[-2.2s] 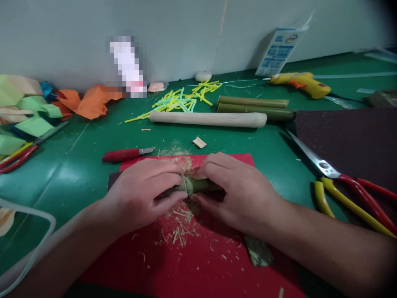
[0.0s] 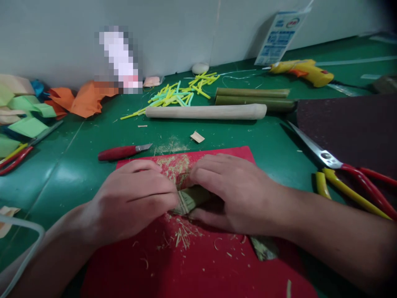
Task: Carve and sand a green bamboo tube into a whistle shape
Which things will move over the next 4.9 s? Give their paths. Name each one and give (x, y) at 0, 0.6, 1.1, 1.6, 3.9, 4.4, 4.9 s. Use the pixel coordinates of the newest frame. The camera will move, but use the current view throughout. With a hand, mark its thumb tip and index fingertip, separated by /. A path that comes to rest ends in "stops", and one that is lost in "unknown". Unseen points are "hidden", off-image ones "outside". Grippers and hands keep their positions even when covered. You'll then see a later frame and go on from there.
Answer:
left hand: (168, 195)/(177, 207) (171, 199)/(179, 207) (178, 197)/(180, 208) (177, 200)/(178, 208) unknown
right hand: (193, 208)/(190, 191) (194, 210)/(194, 195) (194, 210)/(196, 196) (194, 210)/(197, 197) (195, 211)/(197, 198) (195, 210)/(196, 197) (194, 212)/(198, 200)

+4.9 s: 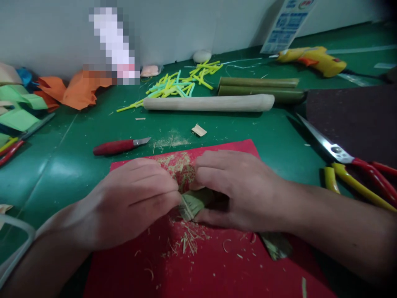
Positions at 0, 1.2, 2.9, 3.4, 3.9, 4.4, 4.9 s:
green bamboo tube with notch: (202, 198) (199, 189) (218, 180) (195, 191) (201, 185) stops
dark sandpaper strip: hidden (164, 194) (166, 200) (167, 202) (167, 204) hidden hidden
left hand: (176, 196)/(175, 204) (178, 197)/(179, 187) (181, 202)/(180, 192) (183, 199)/(176, 194) (182, 211)/(183, 198) (182, 202)/(184, 196) (184, 199)/(180, 199)
right hand: (196, 209)/(201, 196) (193, 196)/(196, 184) unknown

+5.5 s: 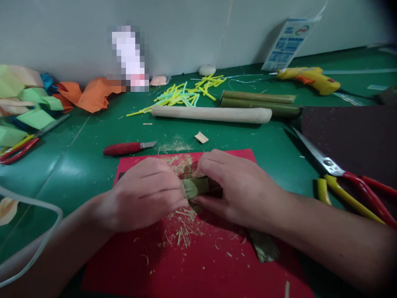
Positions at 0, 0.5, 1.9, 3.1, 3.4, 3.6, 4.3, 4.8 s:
dark sandpaper strip: (122, 175) hidden (171, 191) (171, 184) (167, 197) (167, 198) (121, 185) (160, 186)
left hand: (184, 200)/(182, 200) (184, 200)/(181, 201) (180, 177)/(178, 179) (185, 196)/(187, 193) (186, 195)/(189, 190) (187, 195)/(190, 195) (187, 198)/(189, 198) (186, 190)/(184, 183)
right hand: (198, 195)/(204, 187) (199, 195)/(206, 186) (197, 193)/(198, 180) (197, 193)/(200, 181) stops

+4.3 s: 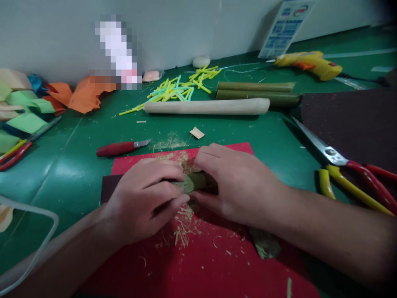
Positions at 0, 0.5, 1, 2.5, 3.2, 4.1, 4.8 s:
dark sandpaper strip: (112, 187) (154, 186) (156, 187) (155, 187) (157, 191) (156, 188) (150, 177)
left hand: (183, 196)/(184, 197) (181, 189)/(179, 181) (188, 189)/(176, 199) (185, 181)/(172, 191) (184, 183)/(172, 195) (182, 183)/(171, 194) (172, 174)/(169, 178)

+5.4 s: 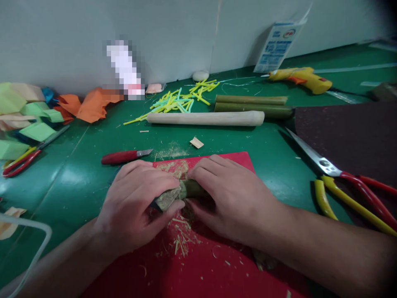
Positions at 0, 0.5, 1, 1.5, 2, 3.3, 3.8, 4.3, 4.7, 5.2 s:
green bamboo tube with notch: (196, 189) (195, 189) (203, 188) (214, 177) stops
dark sandpaper strip: (158, 200) (147, 191) (149, 189) (142, 172) (145, 177) (147, 164) (150, 168) (144, 175) (150, 189) (156, 197)
red and yellow scissors: (337, 176) (337, 176) (337, 176) (337, 176) (334, 176) (331, 176) (322, 187) (276, 216) (233, 243) (229, 244)
red-handled carving knife: (125, 156) (125, 156) (125, 156) (118, 152) (100, 157) stops
left hand: (179, 198)/(179, 188) (166, 186)/(178, 178) (174, 188)/(181, 176) (161, 169)/(165, 165) (161, 175)/(161, 173) (157, 174)/(151, 181) (147, 173)/(150, 171) (132, 169)/(141, 177) (142, 184)/(152, 189) (152, 192)/(155, 201)
right hand: (189, 197)/(194, 190) (187, 195)/(189, 185) (196, 186)/(191, 191) (221, 158)/(216, 141) (354, 200)/(355, 184) (359, 201)/(351, 172) (335, 223)/(313, 178) unknown

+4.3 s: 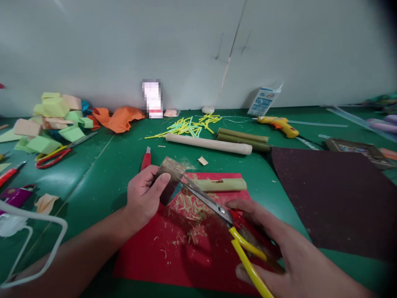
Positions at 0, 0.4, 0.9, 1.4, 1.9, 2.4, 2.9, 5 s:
dark sandpaper strip: (171, 179) (176, 189) (179, 194) (179, 195) (179, 195) (179, 196) (179, 194) (161, 176)
red and yellow scissors: (255, 215) (227, 228) (225, 226) (224, 225) (224, 228) (224, 226) (222, 224) hidden
left hand: (166, 174)/(166, 180) (174, 184)/(175, 189) (179, 190)/(176, 198) (180, 193)/(180, 196) (179, 191)/(178, 196) (179, 190)/(175, 198) (180, 187)/(176, 197) (180, 154)/(179, 147)

